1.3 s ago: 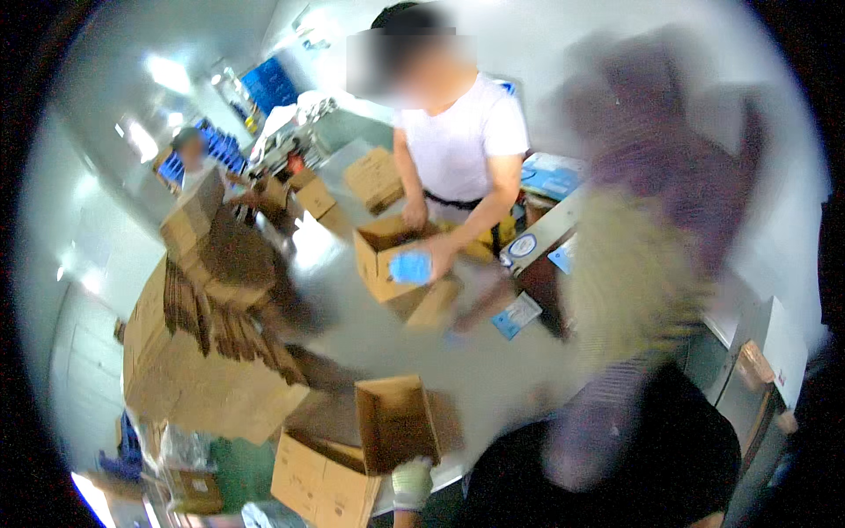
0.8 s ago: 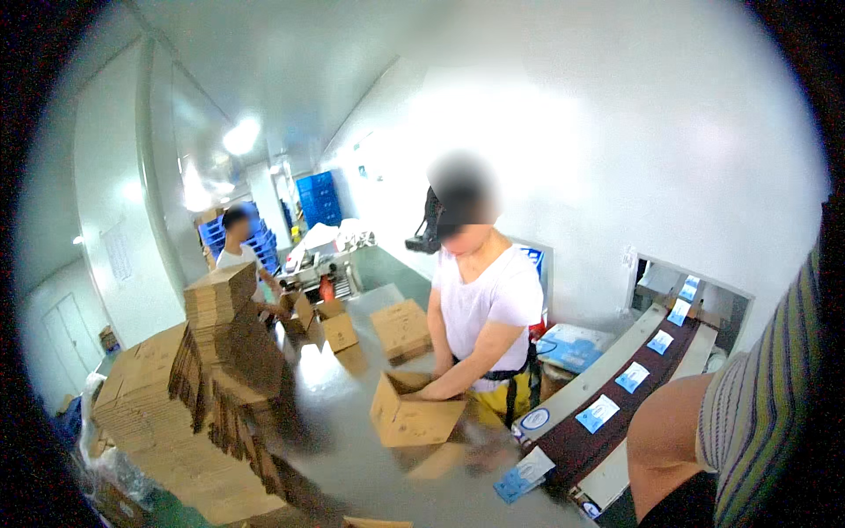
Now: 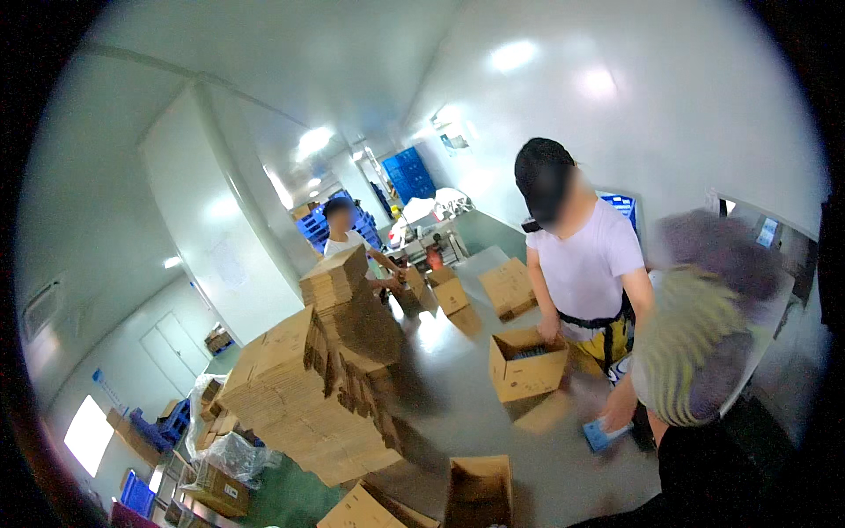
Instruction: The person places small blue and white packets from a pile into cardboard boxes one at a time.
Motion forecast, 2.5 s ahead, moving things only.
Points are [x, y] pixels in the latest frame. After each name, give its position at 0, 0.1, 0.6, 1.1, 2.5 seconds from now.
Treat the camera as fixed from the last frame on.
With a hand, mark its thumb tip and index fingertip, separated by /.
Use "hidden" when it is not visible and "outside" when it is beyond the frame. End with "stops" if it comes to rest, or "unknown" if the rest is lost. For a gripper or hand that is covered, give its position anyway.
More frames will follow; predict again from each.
left hand: outside outside outside outside/[504, 527] outside
right hand: [565, 376]/[570, 350] [565, 375]/[568, 350] [546, 414]/[541, 390] [511, 520]/[510, 515] [504, 512]/[498, 503]

